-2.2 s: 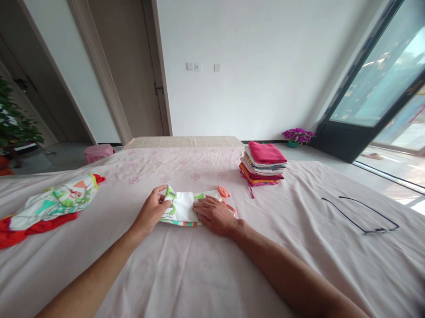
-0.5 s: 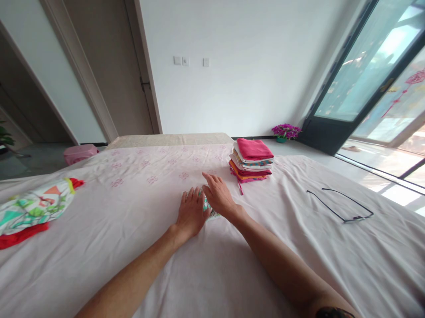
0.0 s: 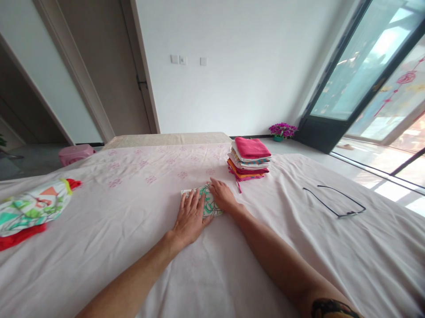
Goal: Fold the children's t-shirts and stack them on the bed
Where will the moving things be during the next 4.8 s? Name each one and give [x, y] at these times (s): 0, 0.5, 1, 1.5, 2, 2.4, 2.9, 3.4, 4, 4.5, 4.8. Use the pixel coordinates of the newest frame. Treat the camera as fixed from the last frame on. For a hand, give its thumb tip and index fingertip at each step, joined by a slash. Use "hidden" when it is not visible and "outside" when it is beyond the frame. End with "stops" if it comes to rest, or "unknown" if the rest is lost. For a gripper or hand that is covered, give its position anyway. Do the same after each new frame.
left hand: [212, 214]/[205, 195] [214, 223]/[213, 202] [208, 211]/[211, 206] [200, 203]/[204, 201] [209, 208]/[212, 203] [213, 218]/[218, 207] [208, 206]/[211, 198] [207, 213]/[200, 194] [207, 212]/[200, 194] [205, 210]/[199, 193] [196, 201]/[193, 188]
right hand: [211, 187]/[210, 179] [214, 191]/[214, 196] [224, 202]/[215, 192] [223, 208]/[209, 192] [219, 208]/[207, 191] [219, 192]/[213, 183] [209, 193]/[206, 191] [212, 195]/[217, 192] [207, 193]/[211, 196] [206, 192]/[207, 190] [207, 193]/[208, 188]

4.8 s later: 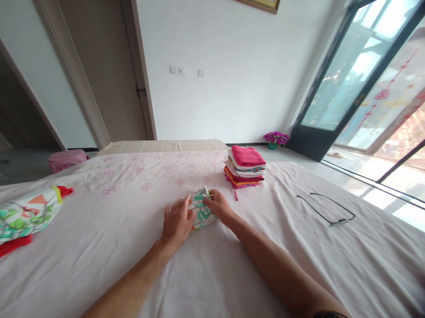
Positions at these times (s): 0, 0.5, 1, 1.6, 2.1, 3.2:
white printed children's shirt with orange trim: [201, 208] [203, 202] [242, 144] [246, 149] [247, 151] [243, 153]
left hand: [192, 209]/[190, 196] [169, 203]/[167, 195] [170, 204]/[169, 196] stops
right hand: [203, 200]/[205, 196] [207, 189]/[210, 186] [249, 133]/[252, 135] [251, 142]/[254, 142] [252, 145]/[254, 145] [234, 152]/[233, 148]

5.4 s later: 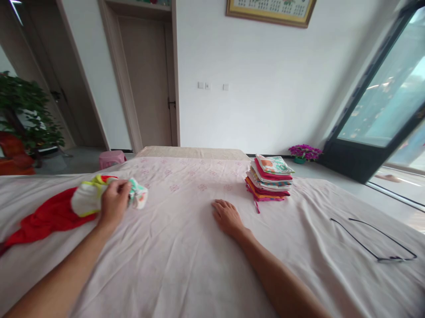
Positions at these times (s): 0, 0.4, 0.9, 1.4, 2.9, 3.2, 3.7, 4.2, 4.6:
white printed children's shirt with lime-yellow trim: [100, 194] [186, 217] [186, 218] [196, 217] [208, 217] [206, 220] [208, 214] [200, 215] [199, 218]
left hand: [133, 183]/[133, 185] [161, 206]/[162, 201] [159, 209]/[160, 206] [170, 216]/[170, 209] [182, 229]/[191, 222] [179, 225]/[188, 219] [181, 219]/[185, 218] [168, 206]/[170, 201] [168, 214]/[171, 210]
right hand: [215, 212]/[212, 205] [216, 209]/[211, 207] [221, 210]/[215, 204] [228, 205]/[223, 198] [237, 199]/[237, 188] [210, 218]/[206, 208] [231, 192]/[231, 185] [234, 199]/[230, 191] [231, 211]/[228, 205]

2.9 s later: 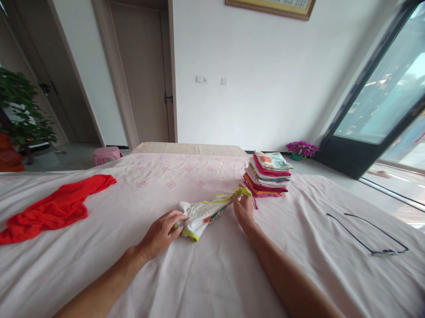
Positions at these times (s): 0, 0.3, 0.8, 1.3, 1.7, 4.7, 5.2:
white printed children's shirt with lime-yellow trim: [206, 214] [203, 218] [205, 211] [198, 212] [197, 215] [187, 217] [189, 217]
left hand: [179, 226]/[188, 219] [176, 223]/[186, 216] [178, 217]/[182, 215] [165, 203]/[167, 198] [165, 212]/[168, 207] unknown
right hand: [235, 196]/[236, 185] [208, 215]/[203, 205] [230, 189]/[230, 182] [232, 196]/[228, 188] [229, 208]/[226, 202] [231, 202]/[228, 192] [236, 208]/[233, 203]

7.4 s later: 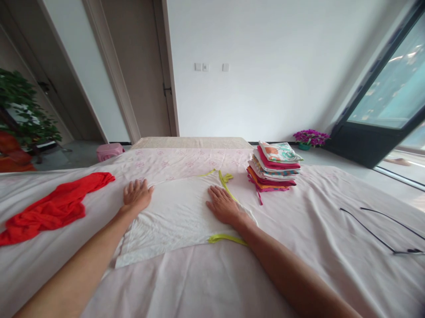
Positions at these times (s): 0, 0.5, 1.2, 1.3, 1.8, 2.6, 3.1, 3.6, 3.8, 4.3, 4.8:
left hand: [154, 186]/[147, 180] [169, 225]/[164, 207] [181, 223]/[179, 206] [180, 227]/[179, 210] [166, 234]/[168, 215] stops
right hand: [208, 202]/[209, 190] [208, 203]/[208, 190] [187, 219]/[190, 201] [196, 217]/[199, 199] [233, 203]/[234, 193] [214, 179]/[216, 172] [202, 209]/[204, 192] [244, 222]/[242, 206] [255, 222]/[255, 211] [254, 224]/[252, 221] [239, 207]/[233, 199]

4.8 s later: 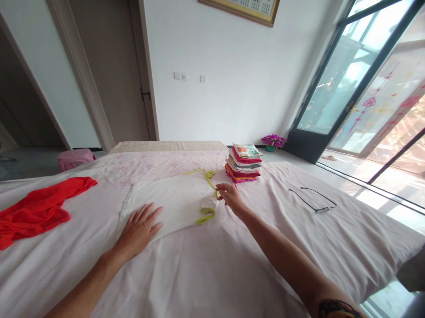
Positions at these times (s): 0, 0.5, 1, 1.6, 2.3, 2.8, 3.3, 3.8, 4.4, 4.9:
white printed children's shirt with lime-yellow trim: [175, 203] [174, 202] [168, 207] stops
left hand: [159, 224]/[161, 210] [162, 222]/[169, 214] [205, 208]/[208, 203] [203, 204]/[207, 201] [218, 209]/[225, 207] [217, 206]/[221, 199] [214, 203]/[216, 199] [205, 208]/[212, 202] [217, 215]/[215, 211] [213, 215]/[215, 215]
right hand: [220, 193]/[215, 188] [218, 197]/[218, 186] [221, 192]/[216, 184] [223, 185]/[219, 182] [228, 186]/[224, 181] [229, 186]/[225, 181] [227, 185]/[224, 181] [220, 188]/[217, 182] [225, 193]/[219, 191] [225, 194]/[222, 193]

